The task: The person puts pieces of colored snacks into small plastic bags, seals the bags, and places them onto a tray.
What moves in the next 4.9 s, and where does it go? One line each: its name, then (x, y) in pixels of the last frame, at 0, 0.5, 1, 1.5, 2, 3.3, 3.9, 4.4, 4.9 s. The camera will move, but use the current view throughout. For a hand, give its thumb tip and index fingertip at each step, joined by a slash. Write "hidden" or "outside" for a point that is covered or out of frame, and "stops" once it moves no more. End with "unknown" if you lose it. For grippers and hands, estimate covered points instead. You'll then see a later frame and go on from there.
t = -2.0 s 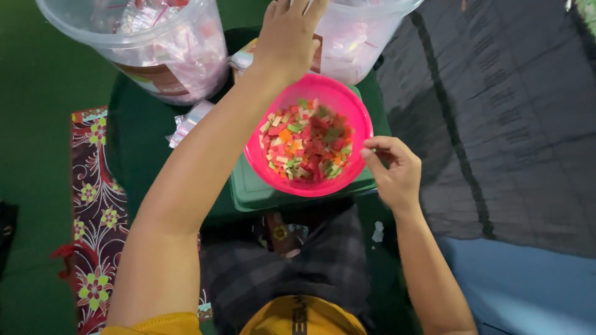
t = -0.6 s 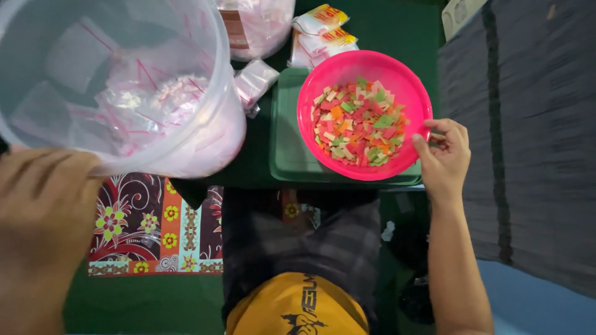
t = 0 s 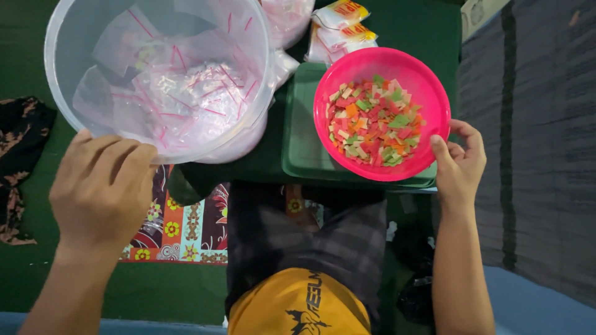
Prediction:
clear plastic bucket of empty bags: (166, 79) (159, 83) (152, 86) (190, 67) (198, 60) (198, 60) (167, 66) (287, 33) (518, 4)
pink bowl of colored snacks: (382, 114) (383, 117) (377, 118) (419, 129) (504, 158) (386, 119) stops
green plastic tray: (312, 140) (312, 140) (312, 140) (312, 140) (312, 140) (202, 244) (211, 246) (178, 218) (205, 160)
right hand: (435, 134)/(449, 125) (421, 144)/(420, 139) (422, 142)/(424, 138) (457, 172)/(469, 162) (525, 213)/(536, 210) (420, 152)/(427, 144) (258, 31)/(276, 53) (483, 28)/(448, 19) outside/(595, 24)

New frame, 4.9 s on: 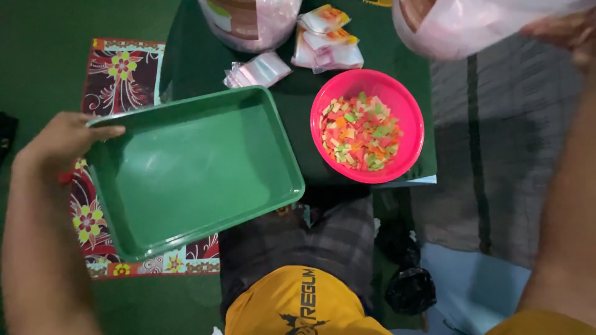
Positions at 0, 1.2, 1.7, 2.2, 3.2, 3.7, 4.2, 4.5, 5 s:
clear plastic bucket of empty bags: (480, 20) (426, 67) stops
green plastic tray: (194, 171) (241, 108) stops
bunch of small zip bags: hidden hidden hidden (477, 32) (241, 109) (246, 108) stops
small clear zip bag: hidden hidden hidden hidden hidden hidden (301, 208) (312, 216) (323, 224)
left hand: (120, 130)/(113, 138) (268, 246)/(265, 242) unknown
right hand: (574, 63)/(543, 39) (439, 59)/(424, 30) (417, 79)/(404, 58) (480, 29)/(473, 26) (269, 115)/(278, 65) (292, 180)/(291, 171) (312, 213)/(314, 211) (324, 215)/(326, 213) (338, 221)/(342, 215)

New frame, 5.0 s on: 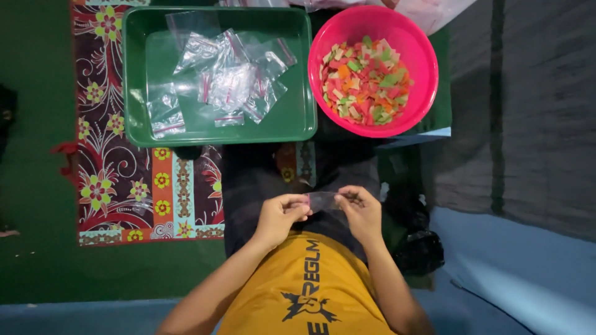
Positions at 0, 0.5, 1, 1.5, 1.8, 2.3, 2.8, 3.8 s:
small clear zip bag: (322, 200) (319, 195) (317, 190) (317, 163) (297, 103) (302, 89) (322, 99) (336, 96)
left hand: (308, 208)/(307, 198) (312, 208)/(312, 200) (322, 211)/(314, 197) (308, 166)/(310, 156) (292, 110)/(292, 108) (301, 100)/(298, 94) (324, 105)/(325, 85) (335, 108)/(333, 72)
right hand: (338, 197)/(343, 190) (312, 217)/(319, 207) (321, 204)/(322, 201) (329, 165)/(328, 163) (346, 113)/(348, 101) (341, 118)/(346, 129) (363, 97)/(364, 88) (338, 113)/(354, 79)

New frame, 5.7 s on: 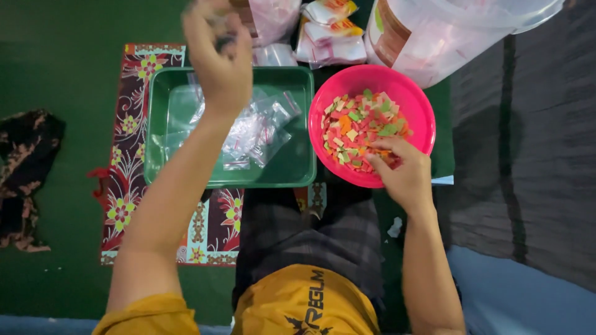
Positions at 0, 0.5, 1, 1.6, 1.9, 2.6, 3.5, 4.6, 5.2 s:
small clear zip bag: hidden hidden (300, 148) (329, 201) (332, 196) (336, 215) (320, 143) (352, 135) (353, 136)
left hand: (245, 36)/(218, 10) (256, 111)/(254, 107) (292, 167)/(289, 170) (330, 217)/(309, 204) (328, 212)/(321, 192) (331, 220)/(329, 219) (319, 155)/(316, 153) (351, 146)/(355, 107) (349, 143)/(353, 105)
right hand: (370, 154)/(374, 145) (362, 329)/(341, 312) unknown

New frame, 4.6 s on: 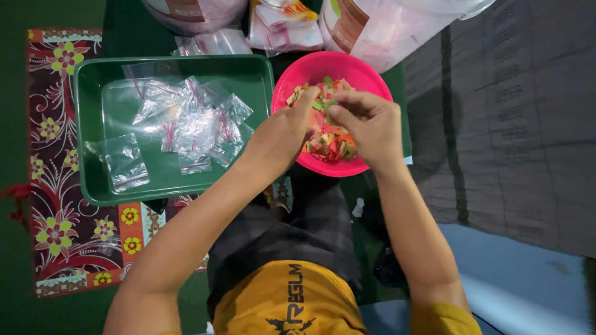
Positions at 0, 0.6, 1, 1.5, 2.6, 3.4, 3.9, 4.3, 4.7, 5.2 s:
small clear zip bag: (316, 119) (316, 121) (321, 130) (318, 147) hidden hidden hidden hidden hidden hidden
small clear zip bag: hidden hidden hidden hidden hidden (238, 102) (287, 183) (286, 177) (278, 189) (285, 187)
left hand: (315, 131)/(316, 91) (312, 128)/(313, 89) (318, 131)/(315, 117) (318, 150)/(317, 143) unknown
right hand: (327, 109)/(332, 95) (324, 130)/(331, 103) (326, 132)/(328, 120) (318, 151)/(320, 144) (330, 158)/(332, 147) (320, 165)/(329, 149) (304, 172)/(304, 169) (316, 171)/(330, 177) (293, 200)/(293, 197) (305, 199)/(307, 203)

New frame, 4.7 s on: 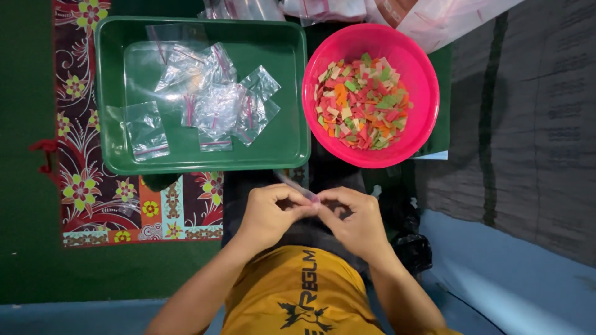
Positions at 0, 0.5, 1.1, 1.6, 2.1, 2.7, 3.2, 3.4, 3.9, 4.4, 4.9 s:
small clear zip bag: (300, 189) (307, 188) (314, 150) (330, 107) (335, 107) (350, 104) (351, 108) (351, 118) (359, 135) (367, 113) hidden
left hand: (315, 208)/(311, 202) (308, 207)/(313, 206) (315, 151)/(316, 144) (328, 109)/(329, 107) (339, 113)/(340, 108) (343, 122)/(350, 89) (346, 114)/(345, 103) (344, 117)/(348, 109) (352, 136)/(356, 131) (353, 94)/(351, 98) outside
right hand: (316, 204)/(316, 201) (328, 202)/(330, 207) (356, 128)/(363, 118) (360, 121)/(358, 117) (378, 108)/(378, 97) (361, 99)/(363, 85) (354, 124)/(356, 98) (357, 120)/(360, 107) (355, 138)/(359, 129) (358, 138)/(379, 110) (374, 145)/(377, 132)

